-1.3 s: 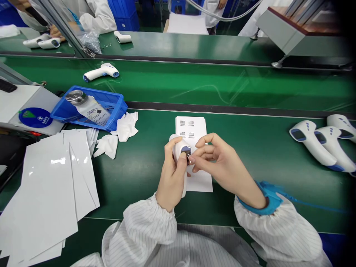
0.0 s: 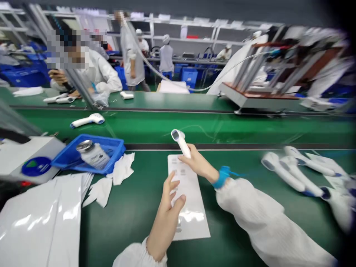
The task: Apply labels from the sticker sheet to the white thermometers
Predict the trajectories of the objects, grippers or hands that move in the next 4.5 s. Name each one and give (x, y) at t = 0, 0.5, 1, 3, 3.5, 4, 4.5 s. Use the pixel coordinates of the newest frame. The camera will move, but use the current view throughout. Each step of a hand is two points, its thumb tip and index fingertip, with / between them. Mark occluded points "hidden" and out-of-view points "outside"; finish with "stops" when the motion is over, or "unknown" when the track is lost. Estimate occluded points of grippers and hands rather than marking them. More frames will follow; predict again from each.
white infrared thermometer: (181, 143) (132, 133) stops
white infrared thermometer: (281, 171) (285, 167) (195, 199) hidden outside hidden (182, 225)
clear printed label: hidden (180, 226) hidden hidden hidden outside outside
left hand: (183, 190)/(174, 174) (181, 191)/(181, 184) (196, 191)/(171, 171) unknown
right hand: (179, 157)/(182, 148) (273, 171)/(279, 165) (197, 218)/(191, 192) unknown

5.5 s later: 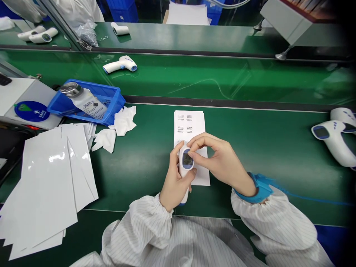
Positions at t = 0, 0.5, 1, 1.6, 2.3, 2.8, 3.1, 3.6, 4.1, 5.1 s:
white infrared thermometer: (186, 169) (186, 169) (186, 170) (186, 171) (186, 170) (185, 170) (184, 158) (180, 157) (186, 172) (185, 173)
left hand: (198, 166)/(182, 143) (198, 168)/(183, 142) (198, 167)/(184, 142) (187, 164)/(182, 144) (188, 164)/(183, 144) (185, 151)/(185, 146) (184, 154)/(182, 145) (181, 154)/(178, 144) (190, 165)/(183, 141) (196, 180)/(182, 141)
right hand: (190, 152)/(192, 155) (193, 152)/(194, 156) (192, 154)/(193, 156) (192, 153)/(193, 155) (191, 152)/(192, 155) (191, 145)/(189, 150) (192, 155)/(196, 156) (187, 168)/(195, 157) (182, 161)/(181, 147) (194, 146)/(187, 142)

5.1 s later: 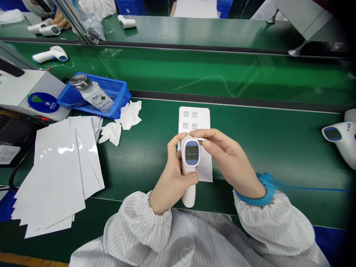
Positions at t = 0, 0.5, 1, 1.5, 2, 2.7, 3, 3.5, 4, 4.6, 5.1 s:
clear printed label: (192, 153) (192, 153) (190, 152) (189, 155) (191, 152) (193, 154) (193, 154) (193, 154) (195, 166) (190, 151) (193, 153)
left hand: (200, 174)/(188, 136) (196, 168)/(186, 137) (197, 174)/(186, 136) (197, 172)/(185, 134) (200, 175)/(188, 135) (200, 176)/(189, 136) (200, 177)/(189, 136) (191, 158)/(185, 135) (188, 173)/(183, 134) (190, 173)/(184, 133) (193, 175)/(187, 135)
right hand: (200, 141)/(193, 136) (194, 153)/(198, 157) (195, 148)/(197, 145) (193, 156)/(198, 149) (194, 152)/(201, 146) (196, 150)/(204, 142) (197, 151)/(204, 142) (195, 152)/(198, 142) (193, 162)/(197, 163) (194, 150)/(195, 153) (196, 150)/(198, 154)

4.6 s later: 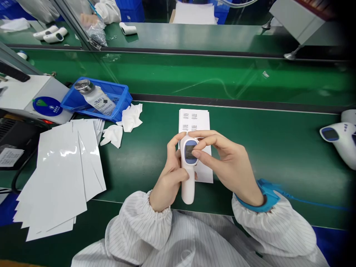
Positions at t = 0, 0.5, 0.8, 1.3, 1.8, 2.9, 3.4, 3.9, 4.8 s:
white infrared thermometer: (189, 166) (191, 167) (191, 167) (190, 168) (191, 167) (187, 161) (187, 160) (185, 164) (175, 145)
clear printed label: (191, 152) (193, 154) (193, 154) (193, 154) (194, 155) (192, 159) (193, 157) (187, 151) (186, 147)
left hand: (191, 174)/(185, 135) (194, 176)/(187, 136) (193, 175)/(188, 136) (196, 172)/(188, 136) (196, 159)/(188, 138) (188, 149)/(185, 141) (191, 149)/(186, 139) (178, 143)/(184, 137) (184, 146)/(178, 136)
right hand: (195, 151)/(196, 154) (196, 151)/(198, 155) (195, 150)/(197, 154) (196, 151)/(198, 155) (195, 150)/(198, 153) (194, 149)/(196, 140) (192, 144)/(194, 141) (185, 149)/(186, 137) (188, 156)/(194, 145)

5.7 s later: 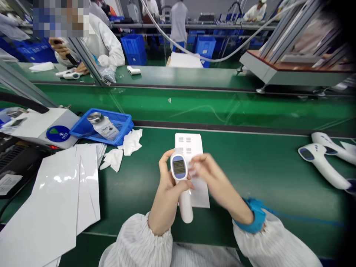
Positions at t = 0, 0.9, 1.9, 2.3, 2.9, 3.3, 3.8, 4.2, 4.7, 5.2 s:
white infrared thermometer: (182, 182) (107, 96) stops
white infrared thermometer: (322, 164) (334, 157) (163, 180) (166, 173) (171, 172) (187, 187) stops
clear printed label: hidden hidden (181, 178) (181, 178) (189, 221) (189, 176) stops
left hand: (192, 181)/(174, 153) (188, 168)/(189, 165) (172, 173)/(157, 151) (177, 164)/(164, 150) (183, 167)/(169, 147) (197, 182)/(185, 161) (198, 182)/(184, 160) (198, 182)/(184, 160) (189, 179)/(182, 162) (189, 179)/(183, 162)
right hand: (192, 167)/(190, 167) (308, 160)/(319, 155) (189, 207)/(178, 200) (187, 173)/(182, 175) (187, 212)/(192, 216) (193, 174)/(193, 177) (191, 169)/(191, 172) stops

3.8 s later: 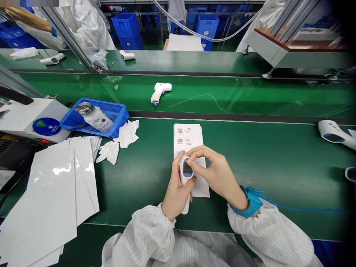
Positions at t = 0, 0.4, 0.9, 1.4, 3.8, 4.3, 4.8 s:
white infrared thermometer: (186, 179) (186, 179) (186, 181) (186, 180) (185, 76) stops
white infrared thermometer: (351, 175) (351, 175) (351, 175) (351, 175) (351, 175) (351, 175) (244, 163)
left hand: (197, 173)/(183, 151) (197, 173)/(183, 151) (188, 170)/(181, 153) (188, 170)/(182, 153) (183, 169)/(181, 158) unknown

